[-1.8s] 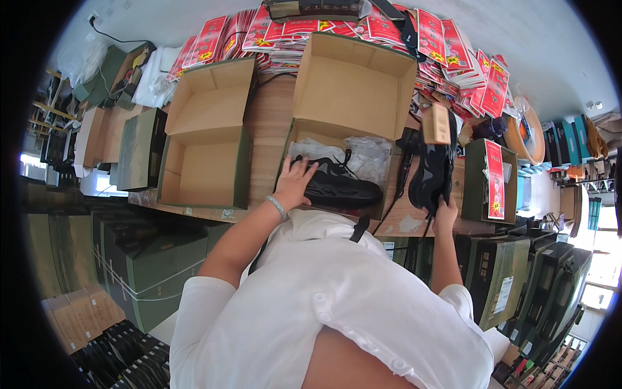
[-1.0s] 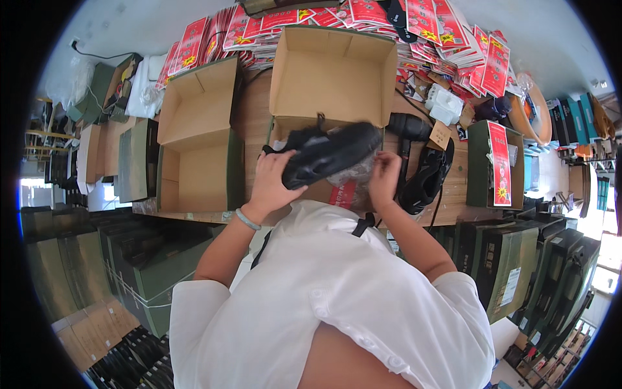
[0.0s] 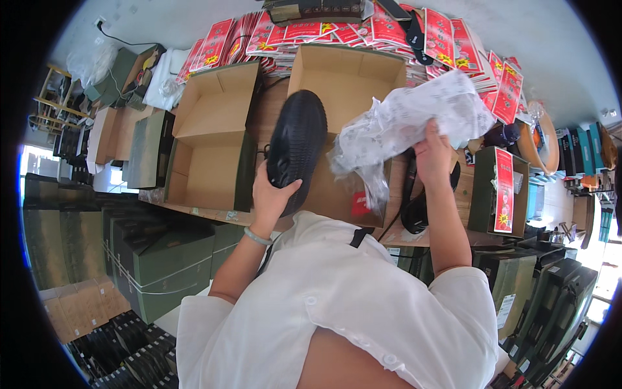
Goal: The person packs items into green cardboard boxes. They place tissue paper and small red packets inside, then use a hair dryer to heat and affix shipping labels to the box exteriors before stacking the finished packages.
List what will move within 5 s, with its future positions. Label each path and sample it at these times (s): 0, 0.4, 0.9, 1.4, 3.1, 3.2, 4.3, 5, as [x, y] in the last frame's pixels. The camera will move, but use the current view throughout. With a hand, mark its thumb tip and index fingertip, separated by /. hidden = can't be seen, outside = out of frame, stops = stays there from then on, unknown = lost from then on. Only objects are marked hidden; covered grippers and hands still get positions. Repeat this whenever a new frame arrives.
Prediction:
black sneaker: [296, 148] [325, 158] [332, 177] stops
white patterned tissue paper: [408, 122] [429, 110] [425, 103] [391, 77] [211, 115] [212, 116] [211, 111] [197, 123]
clear plastic bag: [369, 183] [384, 191] stops
left hand: [298, 183]/[270, 160] [323, 185]/[308, 153] [373, 224]/[381, 207] [358, 165]/[358, 139] [184, 124]/[182, 133] [187, 129]/[184, 137] [176, 119]/[192, 116] [162, 122]/[168, 122]
right hand: [432, 123]/[420, 115] [449, 113]/[434, 102] [450, 100]/[433, 87] [448, 35]/[415, 20] [240, 86]/[248, 88] [244, 86]/[251, 89] [243, 101]/[246, 102] [224, 103]/[230, 106]

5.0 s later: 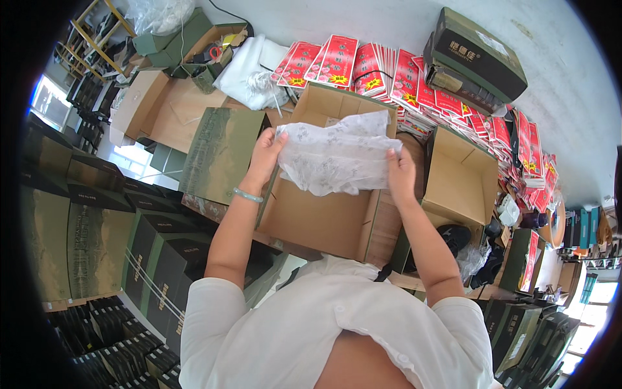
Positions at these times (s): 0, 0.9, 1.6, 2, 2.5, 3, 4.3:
white patterned tissue paper: [337, 156] [337, 168] [338, 150] [339, 82] [334, 131] [336, 160] [327, 166]
left hand: [284, 134]/[288, 135] [295, 169]/[302, 172] [303, 145]/[309, 142] [287, 41]/[287, 43] [288, 155]/[280, 159] [286, 198]/[295, 174] [297, 244]/[309, 205]
right hand: [386, 152]/[382, 154] [379, 201]/[375, 196] [384, 151]/[379, 154] [401, 42]/[399, 51] [374, 179]/[377, 179] [353, 223]/[350, 196] [336, 248]/[335, 213]

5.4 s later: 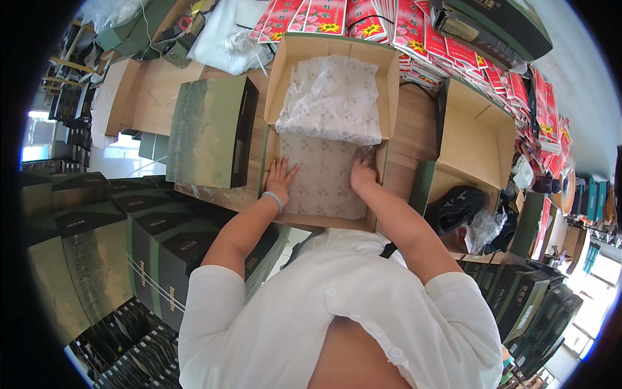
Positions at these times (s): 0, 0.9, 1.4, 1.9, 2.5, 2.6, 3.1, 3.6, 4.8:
black sneaker: [455, 209] [453, 208] [449, 204] [451, 193] [352, 203] [351, 203] [351, 211] [346, 214] [338, 208]
white patterned tissue paper: [328, 134] [346, 138] stops
clear plastic bag: [485, 230] [485, 230] [485, 230] [485, 230] [485, 230] [485, 230] [485, 230] [485, 230] [466, 212]
small red packet: hidden [458, 232] [458, 232] [458, 232] [458, 232] [458, 232] hidden hidden [432, 232]
open green shoebox: [328, 134] [335, 136] [350, 146] [352, 145] [349, 143] [349, 142] [344, 151] stops
left hand: [285, 203]/[298, 164] [280, 175]/[264, 149] [294, 179]/[284, 164] [289, 177]/[282, 166] [275, 183]/[276, 172] [278, 183]/[279, 172] [322, 207]/[319, 202] [322, 219]/[317, 210] [446, 231]/[436, 225]
right hand: [350, 183]/[361, 149] [430, 200]/[438, 213] [439, 202]/[445, 213] [460, 229]/[465, 212] [379, 191]/[363, 185] [379, 189]/[362, 185] [371, 202]/[357, 195] [364, 202]/[362, 186] [482, 224]/[488, 219]

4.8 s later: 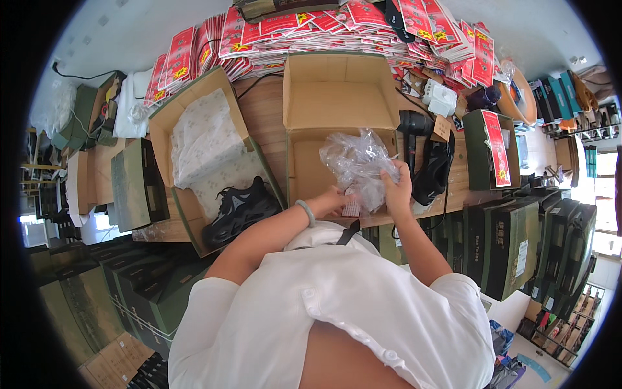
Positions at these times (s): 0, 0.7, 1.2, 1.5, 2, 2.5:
black sneaker with brown tag: [433, 169] [433, 169] [433, 169] [433, 169] [434, 172] [356, 131]
clear plastic bag: [360, 167] [453, 95] [387, 79] [387, 79] [387, 79] hidden
small red packet: [351, 204] [332, 192] [331, 184] [336, 185] stops
left hand: [354, 197]/[348, 195] [321, 197]/[320, 193] [314, 194]/[314, 179] [320, 203]/[332, 187] [332, 199]/[334, 187] [274, 199]/[273, 180]
right hand: [382, 172]/[388, 164] [489, 102]/[492, 94] [442, 144]/[457, 139] [446, 183]/[459, 187] [441, 188]/[438, 185] [419, 174]/[415, 139]

